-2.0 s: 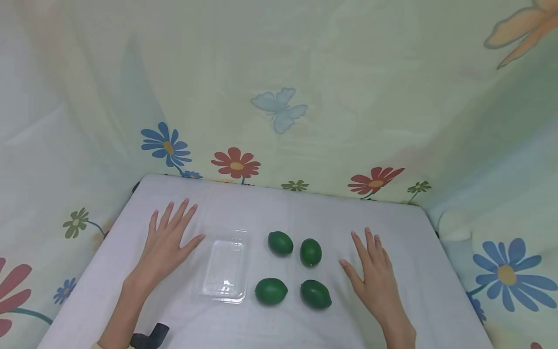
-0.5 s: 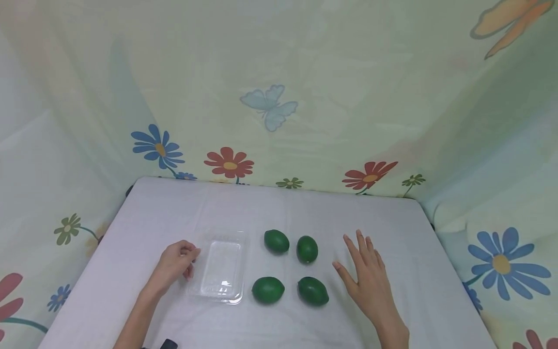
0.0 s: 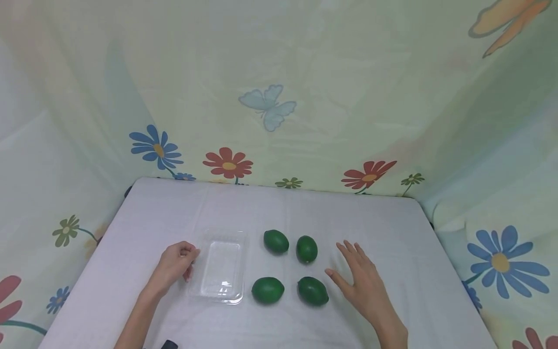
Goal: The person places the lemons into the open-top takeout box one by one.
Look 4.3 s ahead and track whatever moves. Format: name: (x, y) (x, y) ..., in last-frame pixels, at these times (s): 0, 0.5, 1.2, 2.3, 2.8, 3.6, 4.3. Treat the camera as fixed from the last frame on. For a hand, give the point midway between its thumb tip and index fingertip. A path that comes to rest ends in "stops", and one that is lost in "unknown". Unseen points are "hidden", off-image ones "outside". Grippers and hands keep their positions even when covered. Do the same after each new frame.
green lemon: (313, 291) (313, 291) (309, 292) (308, 287) (269, 273) (210, 277) (207, 279)
right hand: (344, 258) (321, 284) (314, 291) (313, 285) (271, 275) (215, 276) (213, 277)

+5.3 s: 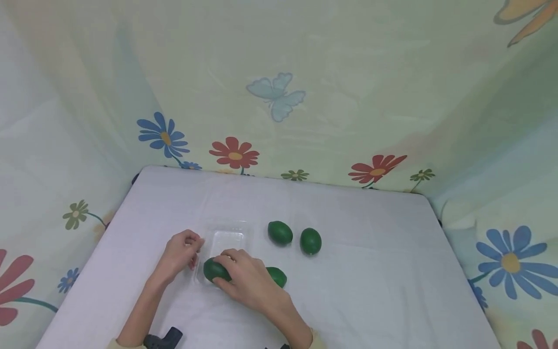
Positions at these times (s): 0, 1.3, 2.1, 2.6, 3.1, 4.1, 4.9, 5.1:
green lemon: (310, 241) (310, 241) (309, 241) (309, 242) (307, 252) (240, 235) (217, 240) (216, 241)
right hand: (226, 271) (319, 244) (316, 238) (317, 239) (314, 251) (244, 235) (224, 238) (223, 239)

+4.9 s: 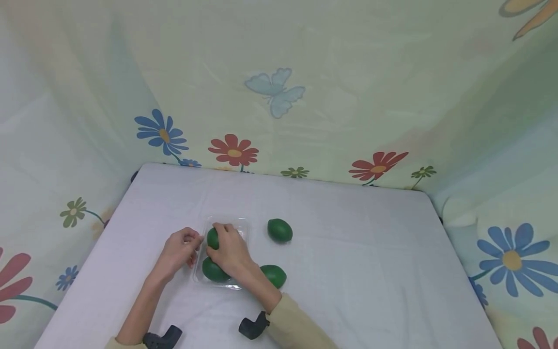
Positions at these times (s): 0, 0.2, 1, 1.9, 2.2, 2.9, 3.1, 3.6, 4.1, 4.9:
green lemon: (280, 230) (280, 230) (280, 230) (280, 230) (280, 230) (278, 229) (278, 229) (270, 225) (241, 224) (235, 229)
right hand: (224, 236) (223, 237) (227, 237) (279, 230) (288, 227) (287, 229) (287, 229) (279, 225) (250, 224) (250, 229)

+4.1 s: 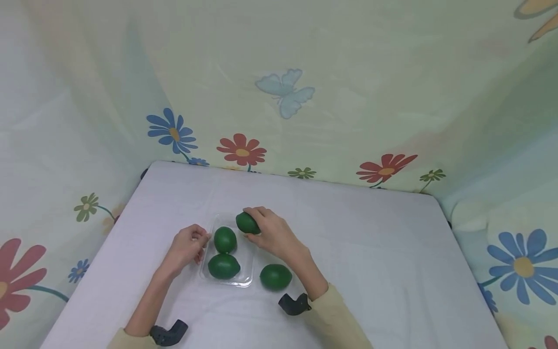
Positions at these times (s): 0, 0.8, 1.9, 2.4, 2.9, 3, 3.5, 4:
green lemon: (276, 276) (276, 276) (276, 276) (276, 277) (273, 257) (264, 251) (236, 248) (237, 248)
right hand: (257, 223) (257, 228) (289, 276) (284, 280) (282, 260) (273, 254) (247, 249) (248, 250)

